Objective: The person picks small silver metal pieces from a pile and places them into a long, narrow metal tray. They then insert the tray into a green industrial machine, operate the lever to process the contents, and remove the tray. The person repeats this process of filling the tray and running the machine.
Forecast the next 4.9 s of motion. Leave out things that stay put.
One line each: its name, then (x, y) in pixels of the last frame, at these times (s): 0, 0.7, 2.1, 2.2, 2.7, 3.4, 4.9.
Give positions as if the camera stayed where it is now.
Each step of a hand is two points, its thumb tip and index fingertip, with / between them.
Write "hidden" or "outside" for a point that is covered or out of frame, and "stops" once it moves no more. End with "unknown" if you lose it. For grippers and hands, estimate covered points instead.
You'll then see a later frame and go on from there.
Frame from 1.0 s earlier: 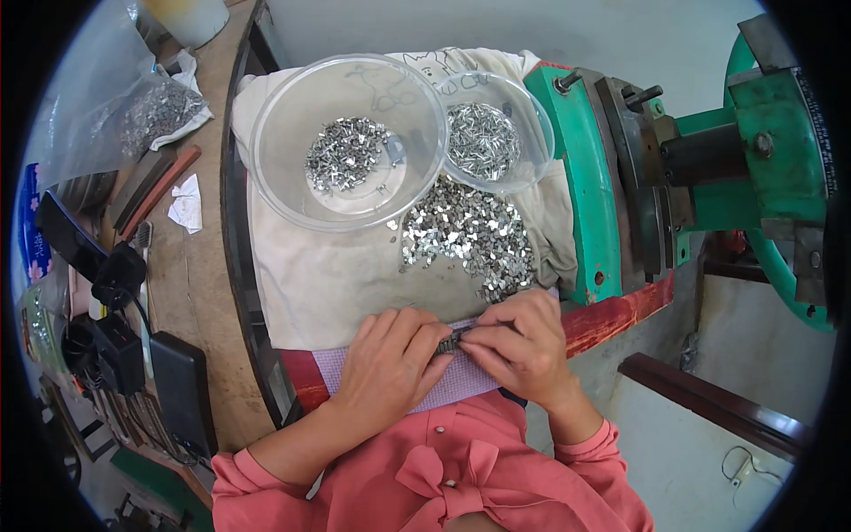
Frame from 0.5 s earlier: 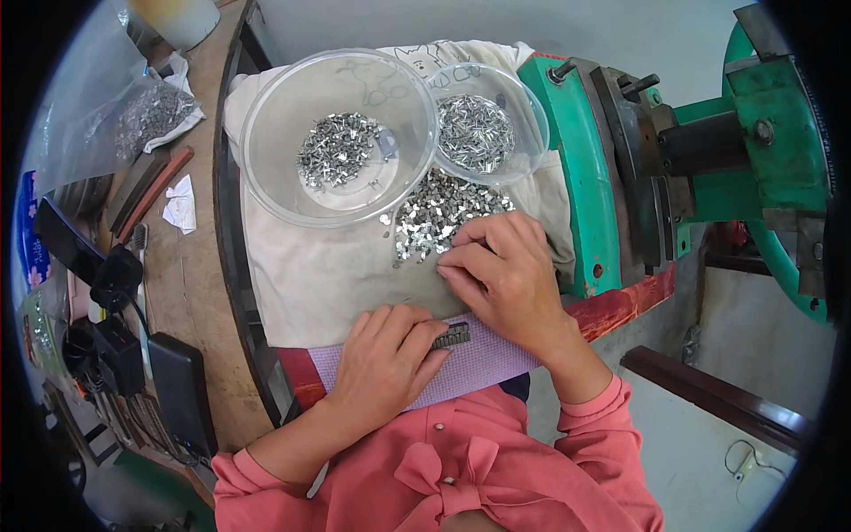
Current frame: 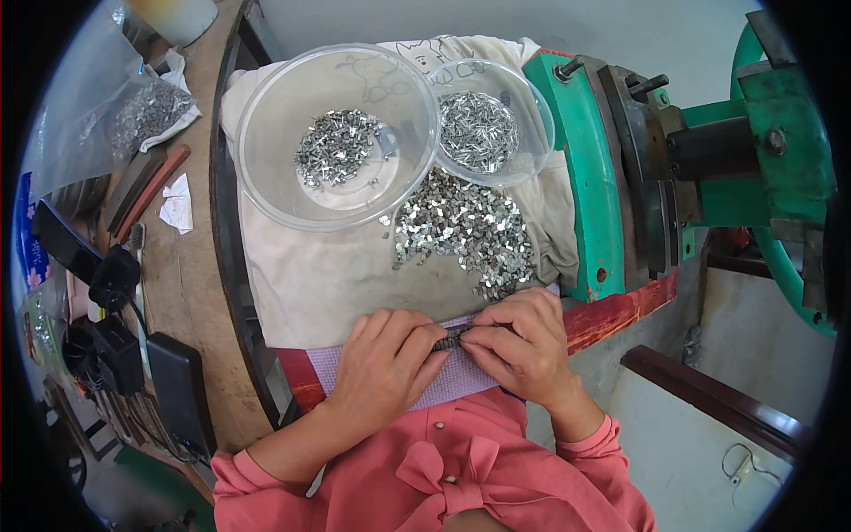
long narrow metal tray: (443, 342) (423, 346) (412, 334) (412, 334) (431, 327) stops
left hand: (439, 358)/(438, 334) (376, 368)/(375, 346) (382, 353)/(386, 334) (383, 353)/(386, 334) (382, 347)/(384, 329) (380, 344)/(377, 334) (503, 110)/(498, 100)
right hand: (471, 345)/(473, 338) (470, 349)/(470, 327) (410, 311)/(414, 297) (411, 310)/(415, 297) (501, 173)/(512, 166) (475, 142)/(476, 131) (529, 96)/(511, 101)

